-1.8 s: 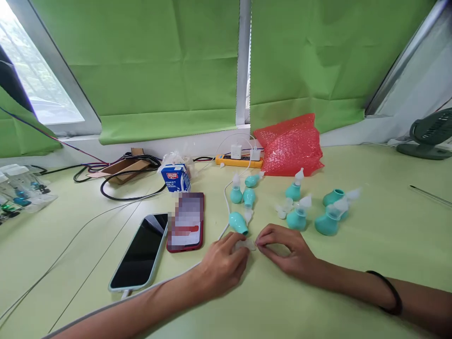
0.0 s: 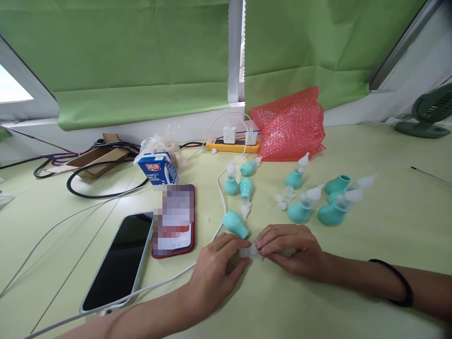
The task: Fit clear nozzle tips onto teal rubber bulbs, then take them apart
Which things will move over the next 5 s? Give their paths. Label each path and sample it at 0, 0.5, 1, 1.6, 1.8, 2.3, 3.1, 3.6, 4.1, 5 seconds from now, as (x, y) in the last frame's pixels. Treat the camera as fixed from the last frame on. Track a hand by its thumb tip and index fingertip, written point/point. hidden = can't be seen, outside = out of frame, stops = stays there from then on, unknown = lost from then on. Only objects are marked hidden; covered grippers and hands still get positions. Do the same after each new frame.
left hand: (246, 259)/(253, 249) (246, 259)/(253, 251) (246, 258)/(253, 257) (245, 260)/(252, 253) (246, 260)/(253, 251) (247, 261)/(256, 255) (247, 261)/(256, 256) (248, 261)/(257, 258) (248, 263)/(257, 258) (245, 255)/(255, 241)
right hand: (263, 255)/(263, 261) (259, 256)/(253, 249) (259, 258)/(253, 251) (257, 247)/(254, 250) (257, 247)/(255, 255) (263, 248)/(257, 252) (265, 254)/(259, 259) (264, 255)/(258, 260) (264, 254)/(255, 257) (265, 261)/(264, 250)

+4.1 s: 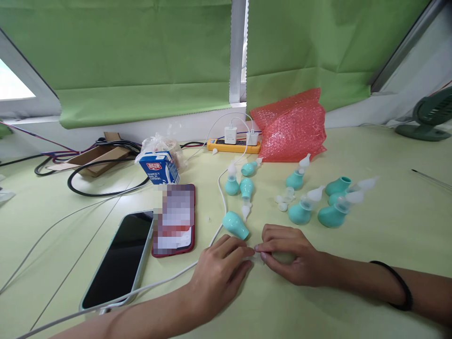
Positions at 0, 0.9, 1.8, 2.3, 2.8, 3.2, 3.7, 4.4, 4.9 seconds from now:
teal rubber bulb: (235, 225) (235, 225) (232, 251) (235, 258) (238, 267) (241, 270) (237, 265) (240, 281) (247, 302)
clear plastic connector: (256, 255) (257, 252) (269, 247) (267, 252) (265, 256) (272, 259) (271, 265) (271, 271) (279, 290)
left hand: (248, 263)/(258, 258) (245, 255)/(256, 241) (252, 263)/(249, 244) (262, 274)/(253, 253) (257, 273)/(254, 254) (266, 282)/(260, 259) (273, 296)/(257, 264) (268, 301)/(264, 292) (271, 327)/(268, 310)
right hand: (264, 255)/(255, 257) (266, 261)/(265, 251) (285, 259)/(284, 249) (279, 265)/(285, 266) (274, 273)/(285, 268) (276, 262)/(288, 271) (309, 287)/(270, 287) (283, 259)/(264, 221) (279, 203)/(271, 210)

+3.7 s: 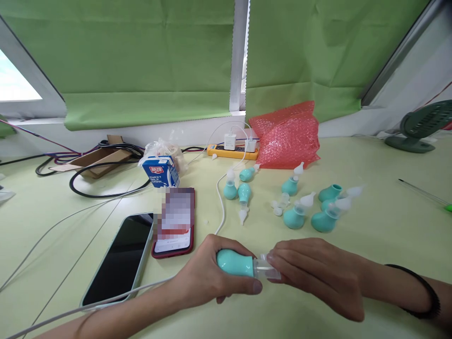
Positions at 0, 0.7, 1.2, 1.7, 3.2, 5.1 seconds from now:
teal rubber bulb: (234, 264) (237, 278) (242, 297) (232, 269) (225, 260) (263, 184)
clear plastic connector: (266, 267) (266, 274) (272, 296) (255, 259) (241, 250) (267, 173)
clear nozzle tip: hidden hidden hidden (247, 211) (252, 244) (269, 166)
left hand: (265, 290)/(252, 263) (262, 295)/(258, 288) (264, 319)/(261, 305) (251, 270)/(250, 267) (248, 258)/(248, 261) (236, 269)/(245, 263)
right hand: (297, 280)/(263, 279) (275, 257)/(260, 223) (274, 207)/(267, 214) (262, 216)/(256, 219) (256, 250)/(253, 245) (329, 180)/(331, 181)

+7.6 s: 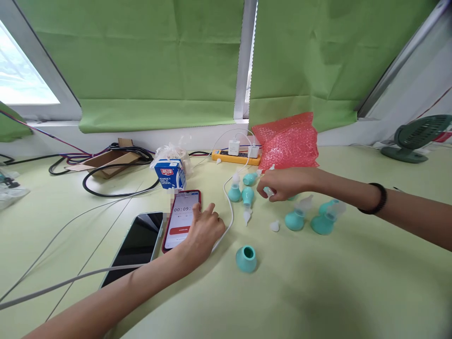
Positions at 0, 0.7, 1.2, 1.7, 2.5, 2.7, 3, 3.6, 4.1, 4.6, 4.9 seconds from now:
clear plastic connector: (269, 192) (268, 248) (274, 258) (264, 259) (267, 255) (267, 257) (267, 256) (268, 252) (264, 254) (263, 258) (263, 260)
left hand: (210, 224)/(216, 238) (271, 303)/(272, 303) (257, 269)/(262, 271) (255, 261)/(257, 256) (254, 260)/(267, 256) (251, 259)/(266, 258) (251, 260)/(265, 256) (250, 262)/(268, 255) (265, 270)/(263, 248) (265, 272)/(261, 259) (266, 275)/(263, 259)
right hand: (276, 199)/(269, 201) (267, 255)/(256, 247) (278, 266)/(275, 260) (270, 269)/(262, 259) (271, 265)/(266, 255) (271, 264)/(266, 257) (271, 262)/(265, 254) (271, 258)/(262, 248) (273, 265)/(267, 253) (274, 266)/(269, 262) (273, 267)/(268, 263)

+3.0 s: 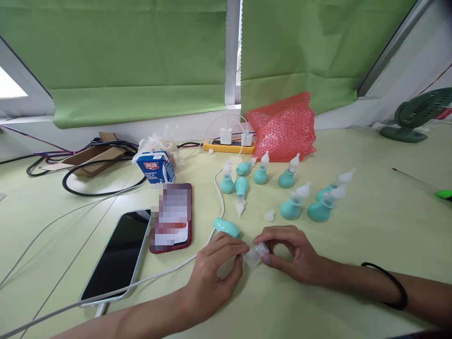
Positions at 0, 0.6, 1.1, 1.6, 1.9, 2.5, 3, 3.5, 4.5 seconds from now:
teal rubber bulb: (227, 228) (227, 228) (227, 228) (227, 228) (227, 228) (227, 228) (227, 228) (270, 242) (270, 259)
clear plastic connector: (256, 254) (258, 250) (253, 253) (251, 258) (251, 260) (249, 263) (246, 282) (238, 247) (253, 268)
left hand: (240, 258)/(255, 254) (239, 261)/(258, 253) (254, 270)/(254, 245) (254, 271)/(251, 257) (256, 275)/(253, 258) (254, 277)/(249, 266) (246, 294)/(243, 275) (245, 262)/(244, 242) (242, 278)/(266, 268)
right hand: (262, 259)/(255, 250) (262, 254)/(253, 244) (264, 263)/(256, 252) (264, 265)/(257, 263) (263, 266)/(256, 264) (263, 270)/(255, 267) (225, 255)/(219, 224) (281, 259)/(265, 238) (268, 294)/(258, 263)

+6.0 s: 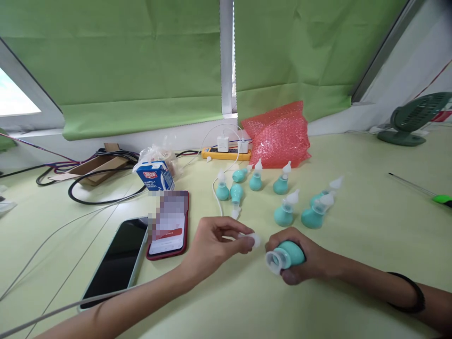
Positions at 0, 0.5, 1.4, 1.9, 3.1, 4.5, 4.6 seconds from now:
teal rubber bulb: (290, 254) (279, 246) (277, 277) (280, 252) (258, 194) (253, 197) (253, 197)
clear plastic connector: (276, 261) (256, 245) (261, 267) (259, 244) hidden (256, 187) (256, 187)
clear nozzle tip: (253, 241) (242, 244) (253, 257) (242, 238) (261, 176) (257, 179) (257, 179)
teal bulb with nozzle: (236, 195) (236, 195) (236, 195) (236, 195) (236, 195) (266, 253) (266, 249)
left hand: (256, 240)/(253, 236) (247, 249)/(246, 239) (259, 267)/(259, 259) (251, 253)/(250, 236) (263, 182)/(264, 178) (244, 251)/(247, 245) (240, 246)/(244, 241)
right hand: (282, 283)/(272, 262) (260, 256)/(263, 250) (258, 288)/(263, 284) (260, 258)/(260, 251) (258, 271)/(262, 272) (248, 260)/(259, 270) (246, 255)/(255, 263)

